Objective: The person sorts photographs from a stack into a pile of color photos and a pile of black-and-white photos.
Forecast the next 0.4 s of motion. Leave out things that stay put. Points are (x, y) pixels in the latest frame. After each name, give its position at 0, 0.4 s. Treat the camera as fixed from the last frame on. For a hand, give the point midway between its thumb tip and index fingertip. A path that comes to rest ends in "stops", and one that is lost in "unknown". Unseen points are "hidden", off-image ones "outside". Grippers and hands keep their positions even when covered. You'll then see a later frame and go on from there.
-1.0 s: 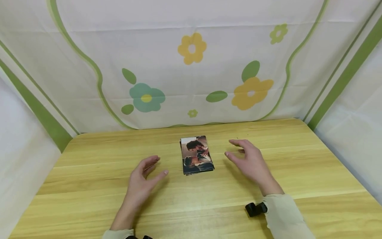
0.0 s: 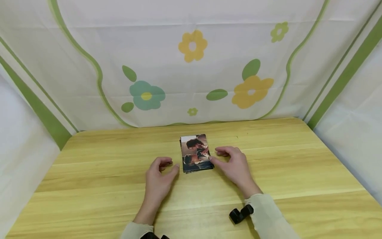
left hand: (175, 164) (184, 162)

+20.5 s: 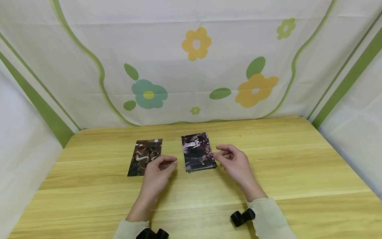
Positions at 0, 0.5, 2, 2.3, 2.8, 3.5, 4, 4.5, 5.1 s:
purple color photo with pink blossoms: (198, 151) (198, 151) (198, 151) (197, 150) (197, 150) (197, 149) (197, 148) (195, 143) (193, 143)
left hand: (176, 163) (179, 166) (185, 165) (186, 164) (187, 164) (186, 162) (185, 161) (182, 155) (178, 155)

